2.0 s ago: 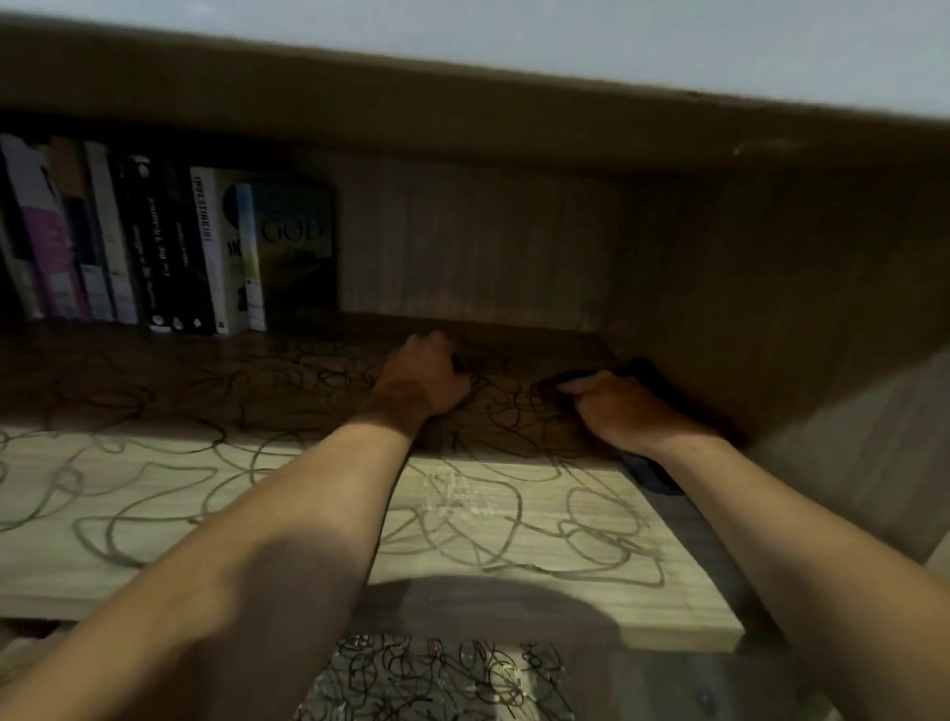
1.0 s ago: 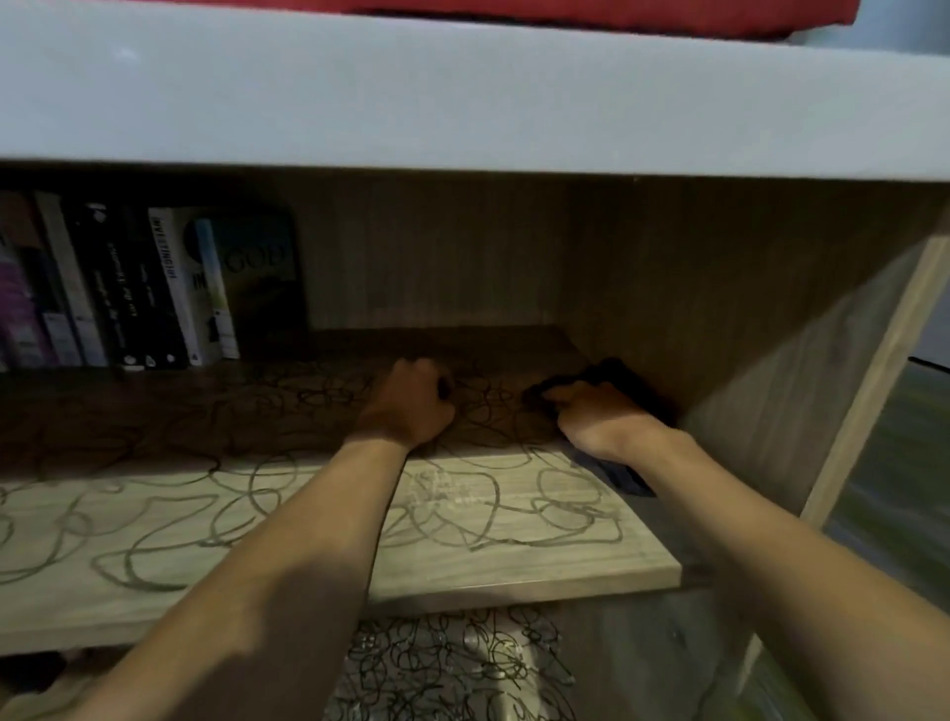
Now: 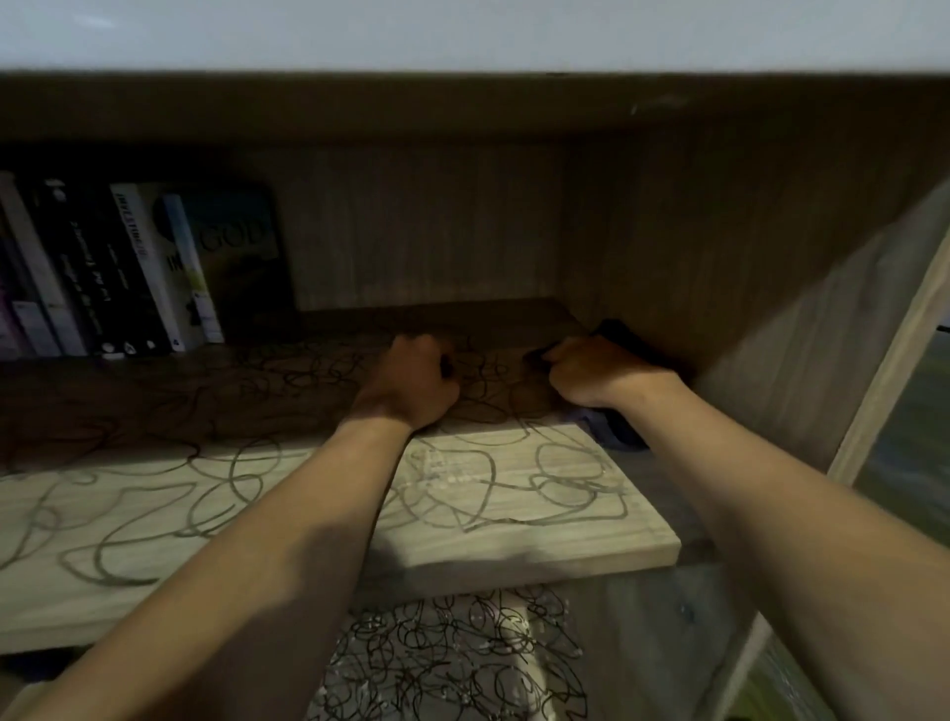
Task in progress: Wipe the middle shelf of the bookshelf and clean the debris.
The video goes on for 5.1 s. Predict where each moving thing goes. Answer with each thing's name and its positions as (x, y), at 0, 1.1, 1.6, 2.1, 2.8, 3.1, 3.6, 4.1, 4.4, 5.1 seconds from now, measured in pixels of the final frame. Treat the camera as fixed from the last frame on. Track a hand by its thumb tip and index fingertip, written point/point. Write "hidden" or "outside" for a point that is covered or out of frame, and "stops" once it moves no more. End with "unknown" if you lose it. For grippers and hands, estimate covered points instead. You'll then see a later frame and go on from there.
dark blue-gray cleaning cloth: (616, 381) (600, 384) (655, 437) (649, 445) (635, 442) (628, 443) (667, 482) (644, 459) (672, 479) (628, 406)
left hand: (451, 373)/(455, 363) (449, 373)/(450, 364) (447, 371)/(450, 361) (447, 382)/(445, 370) (445, 385)/(442, 374) (446, 386)/(443, 378) (446, 383)/(441, 376) (446, 380)/(435, 373) (443, 389)/(441, 385) (448, 384)/(447, 380)
right hand: (553, 359)/(537, 357) (541, 364)/(514, 366) (594, 404)/(553, 401) (578, 404)/(552, 404) (570, 423)/(543, 424) (549, 416)/(529, 425) (608, 463)/(548, 437) (587, 442)/(529, 421) (615, 452)/(570, 432) (573, 351)/(577, 356)

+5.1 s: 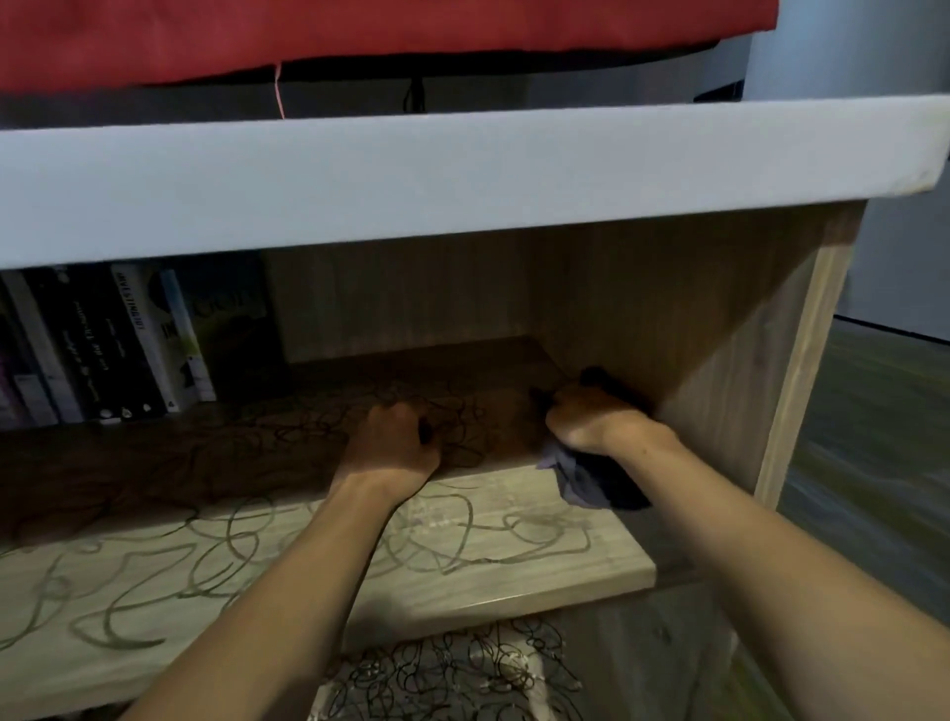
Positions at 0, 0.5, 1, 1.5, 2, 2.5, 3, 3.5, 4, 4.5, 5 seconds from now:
dark blue-gray cleaning cloth: (597, 443) (586, 429) (628, 522) (622, 538) (659, 557) (644, 606) (638, 612) (644, 549) (586, 558) (601, 563) (577, 453)
left hand: (429, 433)/(429, 428) (426, 436)/(431, 431) (427, 427)/(420, 429) (432, 457)/(421, 458) (432, 455)/(423, 454) (434, 458)/(426, 451) (434, 459)/(422, 446) (435, 457)/(424, 441) (434, 461)/(419, 449) (425, 460)/(427, 464) (409, 441)/(406, 442)
right hand: (542, 395)/(548, 398) (540, 390)/(542, 395) (560, 501)/(520, 483) (562, 528)/(505, 507) (598, 525)/(540, 496) (582, 577)/(501, 535) (566, 583)/(498, 550) (576, 493)/(531, 479) (511, 533)/(456, 531) (532, 526)/(468, 512) (517, 425)/(500, 429)

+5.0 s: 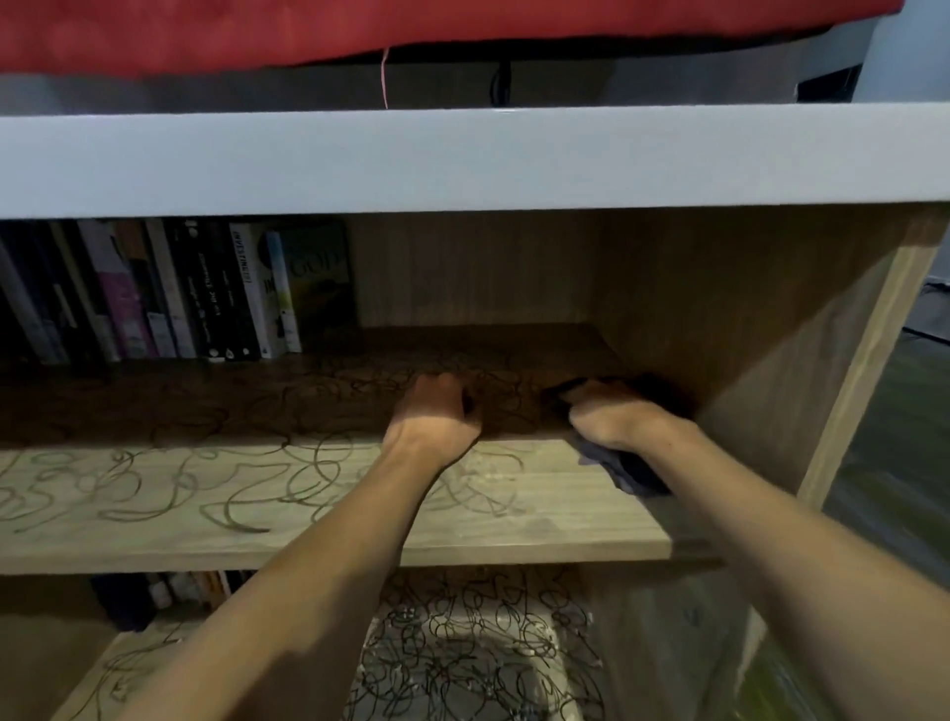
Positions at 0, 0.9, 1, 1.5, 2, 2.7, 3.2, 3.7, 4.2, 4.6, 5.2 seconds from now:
dark blue-gray cleaning cloth: (626, 431) (603, 385) (600, 396) (581, 386) (578, 375) (601, 386) (595, 417) (583, 429) (576, 428) (604, 405) (589, 391)
left hand: (471, 401)/(467, 401) (443, 378)/(427, 367) (445, 378)/(429, 367) (448, 376)/(433, 369) (450, 373)/(444, 363) (446, 378)/(442, 369) (459, 405)/(457, 395) (456, 402)/(450, 383) (410, 403)/(421, 386) (450, 387)/(442, 382) (451, 384)/(441, 375)
right hand: (572, 398)/(555, 401) (526, 374)/(514, 360) (524, 381)/(511, 366) (511, 369)/(497, 362) (515, 364)/(501, 359) (518, 371)/(505, 366) (516, 392)/(493, 389) (519, 401)/(505, 389) (507, 396)/(500, 380) (533, 377)/(518, 369) (521, 368)/(509, 362)

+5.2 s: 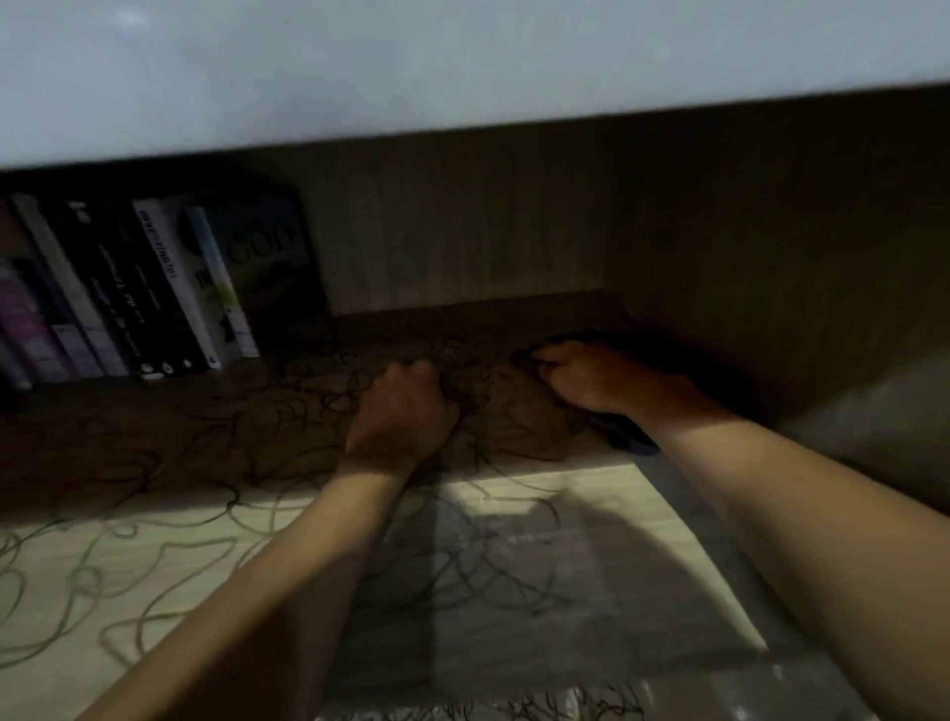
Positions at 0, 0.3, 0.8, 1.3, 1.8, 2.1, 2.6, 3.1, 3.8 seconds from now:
dark blue-gray cleaning cloth: (623, 387) (646, 436) (651, 395) (636, 430) (634, 484) (673, 512) (677, 469) (688, 538) (712, 600)
left hand: (448, 393)/(434, 378) (445, 396)/(431, 377) (445, 401)/(431, 385) (442, 402)/(431, 386) (438, 412)/(436, 396) (440, 425)/(434, 404) (441, 430)/(439, 406) (442, 431)/(440, 408) (441, 431)/(439, 415)
right hand: (536, 364)/(519, 354) (549, 398)/(524, 381) (548, 371)/(535, 368) (532, 412)/(506, 395) (527, 468)/(498, 453) (555, 492)/(521, 467) (571, 458)/(545, 431) (556, 518)/(512, 485) (590, 586)/(529, 544)

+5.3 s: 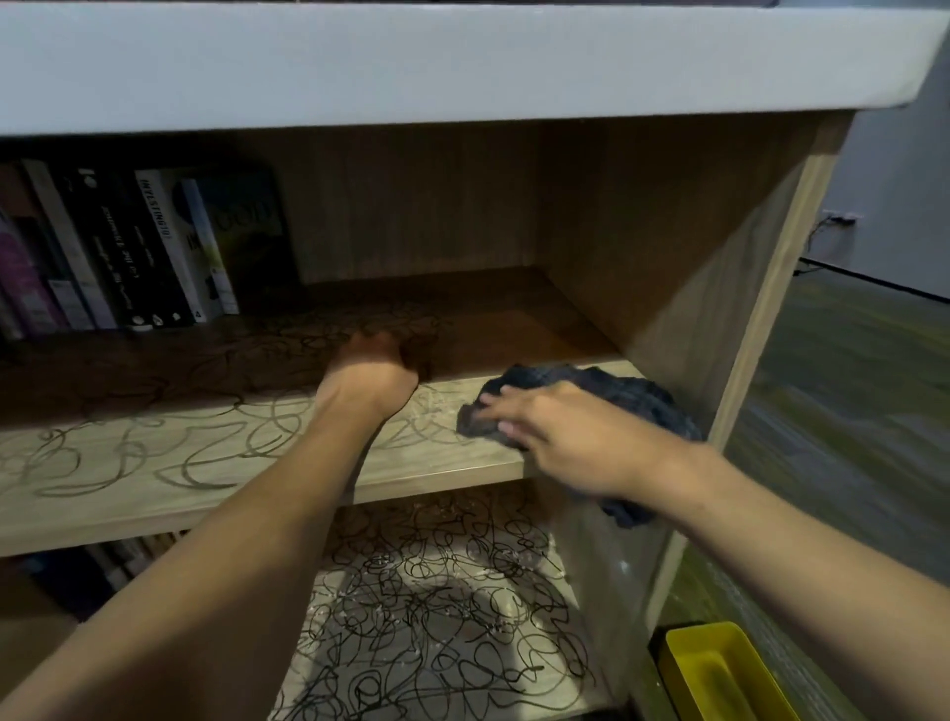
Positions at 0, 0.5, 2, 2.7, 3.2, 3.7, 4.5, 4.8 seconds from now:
dark blue-gray cleaning cloth: (591, 428) (600, 445) (462, 303) (448, 290) (419, 298) (437, 291) (439, 294) (451, 307)
left hand: (407, 362)/(400, 356) (408, 367)/(391, 357) (363, 315)/(356, 306) (354, 312)/(338, 302) (360, 313)/(350, 309) stops
right hand: (498, 425)/(458, 404) (522, 409)/(488, 401) (410, 290)/(405, 288) (401, 281)/(398, 279) (380, 291)/(377, 284) (387, 280)/(388, 273) (395, 284)/(390, 286) (404, 299)/(393, 303)

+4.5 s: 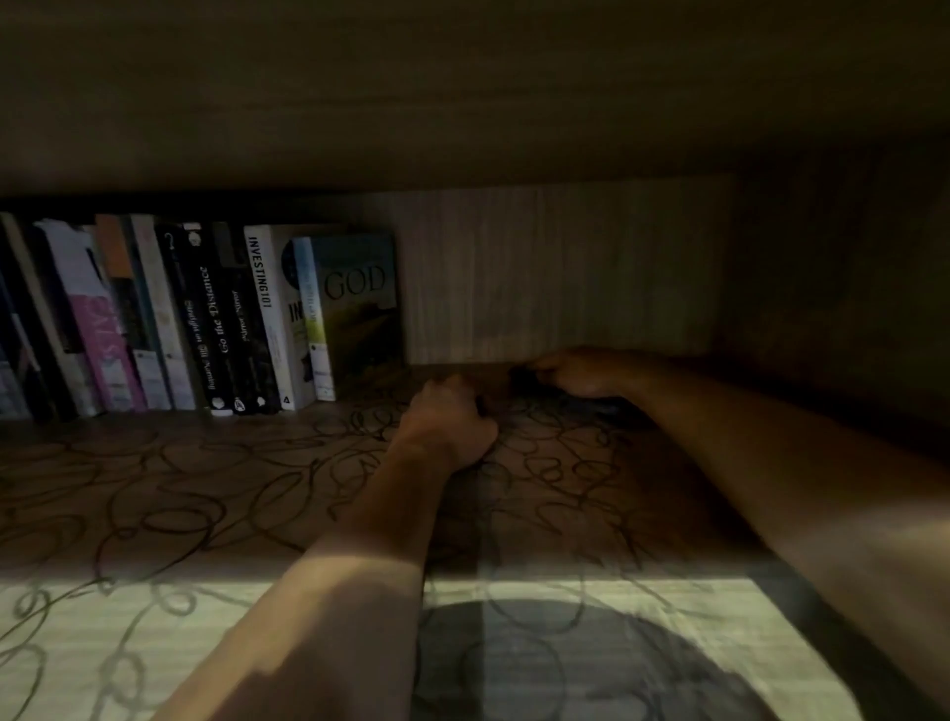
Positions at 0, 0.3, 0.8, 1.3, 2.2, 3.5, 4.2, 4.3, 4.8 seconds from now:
dark blue-gray cleaning cloth: (586, 389) (610, 411) (676, 393) (636, 401) (640, 429) (606, 464) (656, 464) (705, 491) (723, 461)
left hand: (486, 409)/(478, 393) (486, 413)/(478, 404) (487, 416)/(475, 395) (485, 419)/(476, 401) (470, 416)/(478, 399) (456, 408)/(463, 382) (478, 436)/(459, 417) (477, 439)/(459, 424) (487, 433)/(459, 418)
right hand: (529, 374)/(518, 374) (544, 395)/(525, 398) (611, 371)/(597, 371) (565, 378)/(548, 377) (555, 405)/(530, 407) (520, 445)/(496, 435) (569, 447)/(539, 432) (606, 461)/(573, 443) (621, 443)/(595, 433)

